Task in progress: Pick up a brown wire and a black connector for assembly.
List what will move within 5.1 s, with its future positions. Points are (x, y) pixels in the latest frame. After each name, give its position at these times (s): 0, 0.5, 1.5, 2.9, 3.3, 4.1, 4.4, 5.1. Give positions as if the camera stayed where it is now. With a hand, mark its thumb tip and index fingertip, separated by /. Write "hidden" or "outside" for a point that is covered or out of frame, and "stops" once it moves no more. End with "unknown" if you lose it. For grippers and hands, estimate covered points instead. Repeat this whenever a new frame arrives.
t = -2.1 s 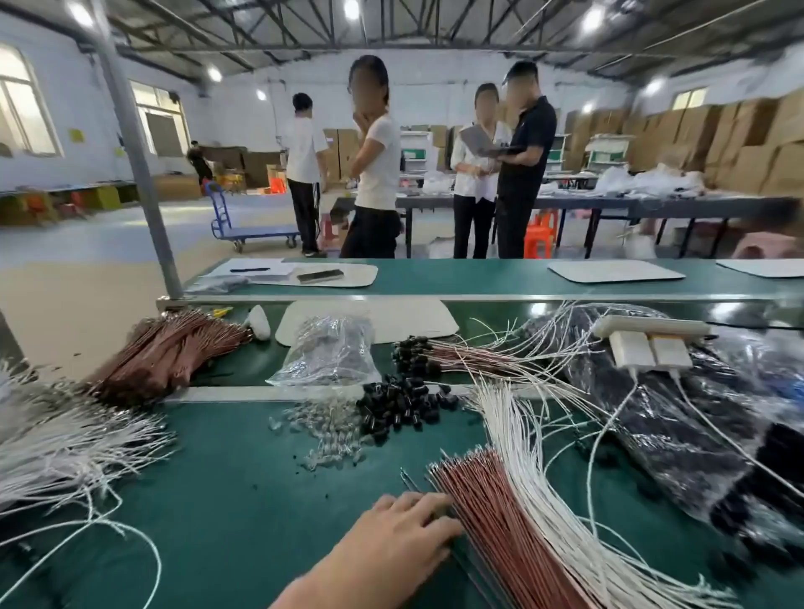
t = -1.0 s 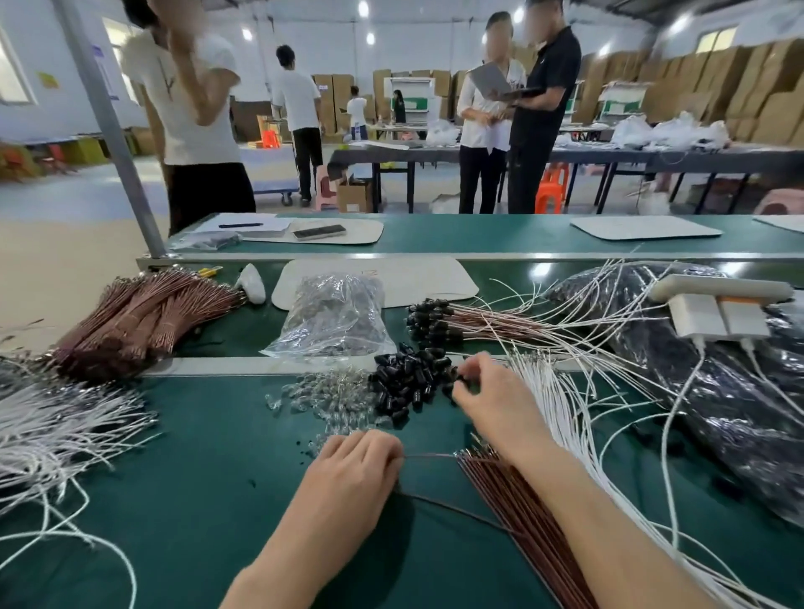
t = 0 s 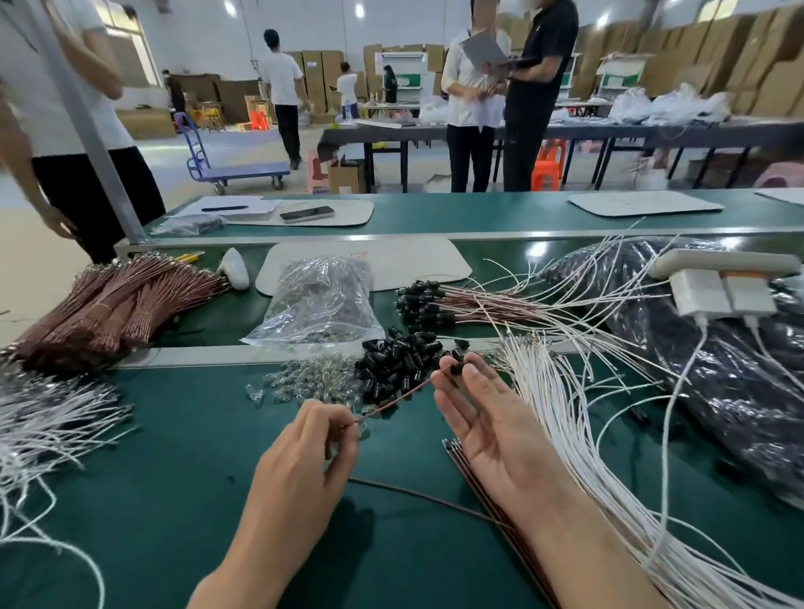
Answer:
brown wire: (377, 409) (378, 413) (371, 410) (370, 416) (365, 414) (384, 424) (396, 413) (437, 371)
black connector sleeve: (456, 369) (462, 368) (450, 376) (439, 386) (419, 397) (429, 391) (413, 400) (406, 411)
left hand: (354, 436)/(353, 435) (357, 435)/(355, 434) (352, 433)/(350, 437) (365, 439)/(364, 438) (358, 421)/(369, 409) (374, 440)/(370, 437) (385, 440)/(371, 435) (390, 448)/(387, 442)
right hand: (464, 373)/(457, 354) (467, 371)/(464, 354) (454, 385)/(447, 358) (437, 397)/(432, 373) (415, 407)/(413, 383) (428, 402)/(423, 375) (411, 410)/(406, 384) (399, 422)/(396, 396)

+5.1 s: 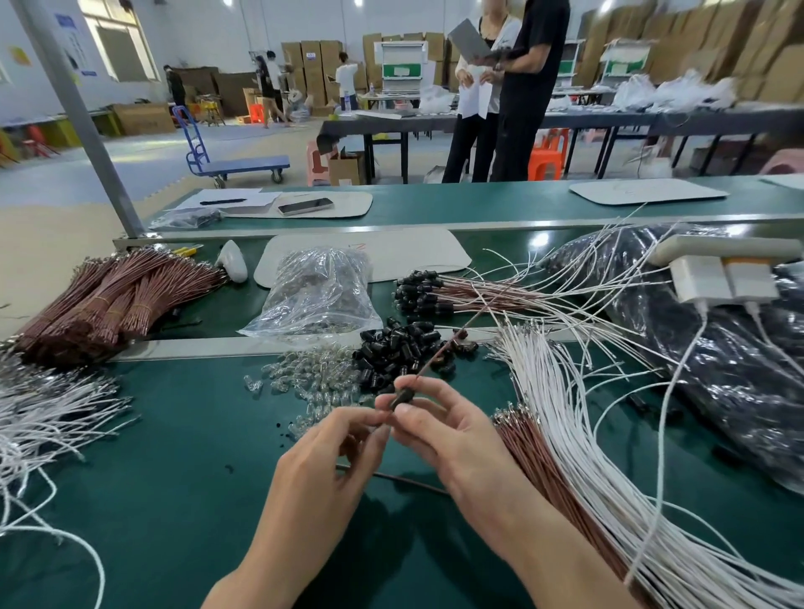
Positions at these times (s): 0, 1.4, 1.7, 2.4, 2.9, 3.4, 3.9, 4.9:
brown wire: (433, 358) (550, 333) (486, 357) (485, 362) (515, 379) (499, 373) (494, 382) (486, 389)
black connector sleeve: (402, 398) (518, 352) (462, 376) (471, 370) (468, 377) (455, 376) (448, 375) (417, 392)
white wire: hidden (297, 181) (311, 405) (291, 400) (302, 400) (303, 400) (296, 399) (237, 452)
left hand: (386, 434)/(383, 429) (311, 184)/(324, 188) (236, 381)/(245, 385) (326, 386)/(342, 382) (335, 392)/(349, 393) (334, 392)/(350, 392) (334, 386)/(352, 392) (352, 395)/(365, 393)
right hand: (395, 409)/(392, 382) (513, 356)/(507, 338) (461, 378)/(458, 357) (463, 380)/(461, 354) (472, 376)/(467, 364) (462, 379)/(455, 350) (454, 386)/(451, 351) (426, 399)/(424, 361)

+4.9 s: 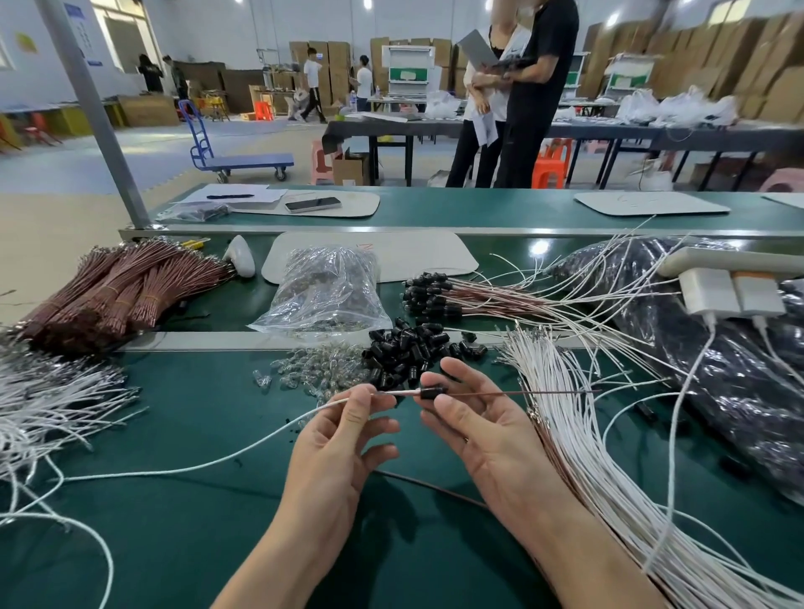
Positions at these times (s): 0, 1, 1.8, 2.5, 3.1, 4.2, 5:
brown wire: (500, 393) (487, 409) (487, 408) (457, 387) (467, 398) (473, 393) (365, 363)
black connector sleeve: (431, 393) (402, 412) (410, 423) (413, 402) (409, 402) (402, 406) (311, 374)
white wire: (251, 447) (224, 449) (228, 448) (241, 457) (237, 454) (273, 442) (459, 353)
left hand: (367, 394)/(378, 393) (387, 404)/(382, 400) (395, 412)/(387, 410) (388, 398)/(403, 408) (382, 398)/(386, 409) (391, 401)/(395, 402) (296, 368)/(316, 372)
right hand: (441, 401)/(438, 362) (416, 413)/(411, 412) (420, 422)/(416, 423) (421, 407)/(408, 402) (418, 410)/(411, 398) (456, 381)/(444, 388) (641, 339)/(627, 339)

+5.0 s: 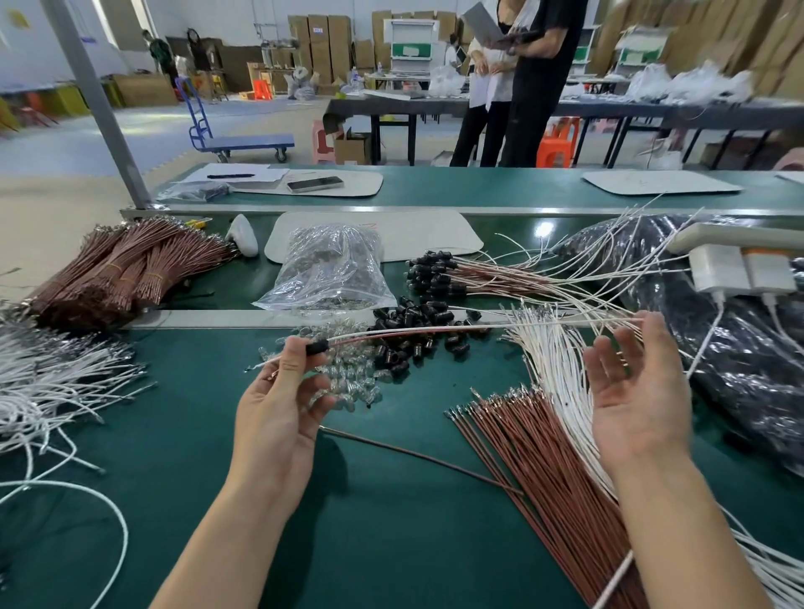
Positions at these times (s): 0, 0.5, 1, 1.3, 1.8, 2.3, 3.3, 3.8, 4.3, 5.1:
brown wire: (371, 337) (352, 324) (502, 350) (497, 356) (502, 361) (503, 362) (505, 361) (506, 356) (505, 362) (503, 365)
black connector sleeve: (317, 347) (314, 344) (438, 372) (447, 374) stops
white wire: (465, 326) (463, 296) (601, 364) (587, 359) (594, 358) (594, 363) (596, 356) (589, 352) stops
left hand: (301, 340)/(321, 345) (299, 343)/(312, 344) (407, 379)/(415, 381) (402, 384)/(406, 390) (415, 391)/(420, 398) (398, 388)/(411, 402) (411, 403)/(419, 408) (408, 400)/(419, 405) (410, 400)/(421, 404) (412, 401)/(413, 408)
right hand: (649, 312)/(634, 312) (539, 330)/(525, 314) (473, 341)/(439, 343) (483, 349)/(450, 345) (425, 386)/(423, 364) (429, 384)/(428, 366) (419, 386)/(428, 370) (433, 377)/(437, 348) (417, 384)/(406, 389) (418, 383)/(409, 403)

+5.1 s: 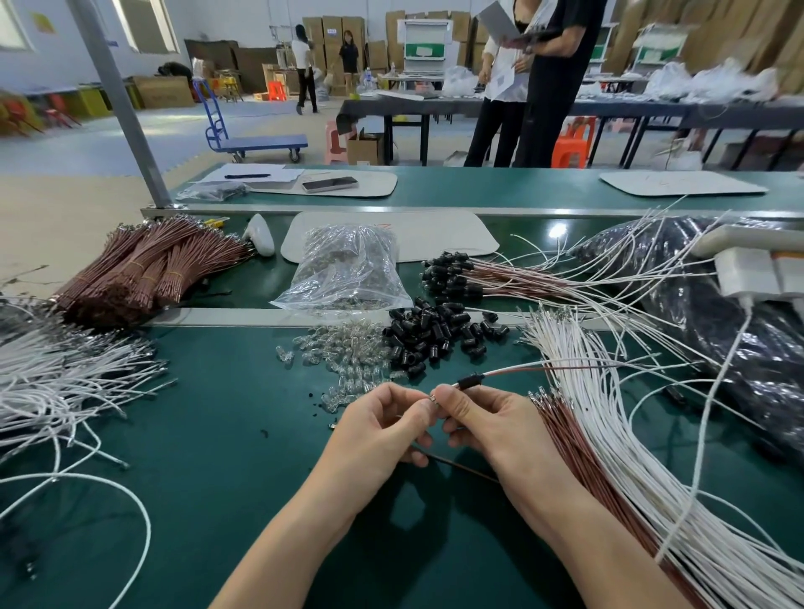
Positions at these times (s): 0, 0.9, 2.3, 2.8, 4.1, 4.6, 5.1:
black connector sleeve: (469, 382) (485, 374) stops
white wire: (609, 363) (605, 347) stops
left hand: (429, 404)/(430, 410) (377, 396)/(371, 376) (427, 387)/(433, 367) (430, 390)/(434, 371) (433, 390)/(435, 372) stops
right hand: (436, 385)/(426, 405) (449, 379)/(439, 391) (457, 373)/(448, 384) (456, 373)/(447, 385) (455, 372)/(447, 381) (452, 373)/(444, 385) (450, 374)/(440, 385)

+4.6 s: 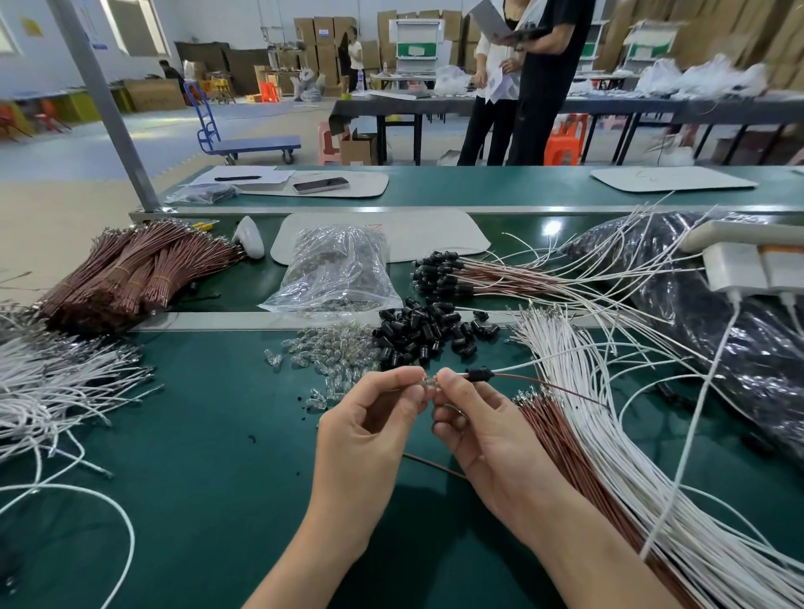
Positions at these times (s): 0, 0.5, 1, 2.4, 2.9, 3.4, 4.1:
brown wire: (520, 378) (517, 378) (515, 381) (512, 388) (501, 376) (501, 373) (503, 380)
black connector sleeve: (477, 375) (475, 376) (470, 380) (463, 388) (457, 377) (444, 373) (426, 388)
small clear bulb: (428, 383) (429, 383) (425, 388) (418, 402) (411, 390) (407, 385) (410, 392)
left hand: (419, 393)/(421, 375) (423, 394)/(426, 372) (423, 401)/(428, 379) (419, 411)/(420, 399) (418, 400)/(418, 391) (412, 395)/(412, 390) (416, 405)/(420, 389)
right hand: (439, 375)/(431, 387) (437, 375)/(427, 387) (431, 383)/(422, 394) (428, 390)/(420, 408) (434, 373)/(415, 389) (451, 374)/(433, 360) (437, 387)/(414, 373)

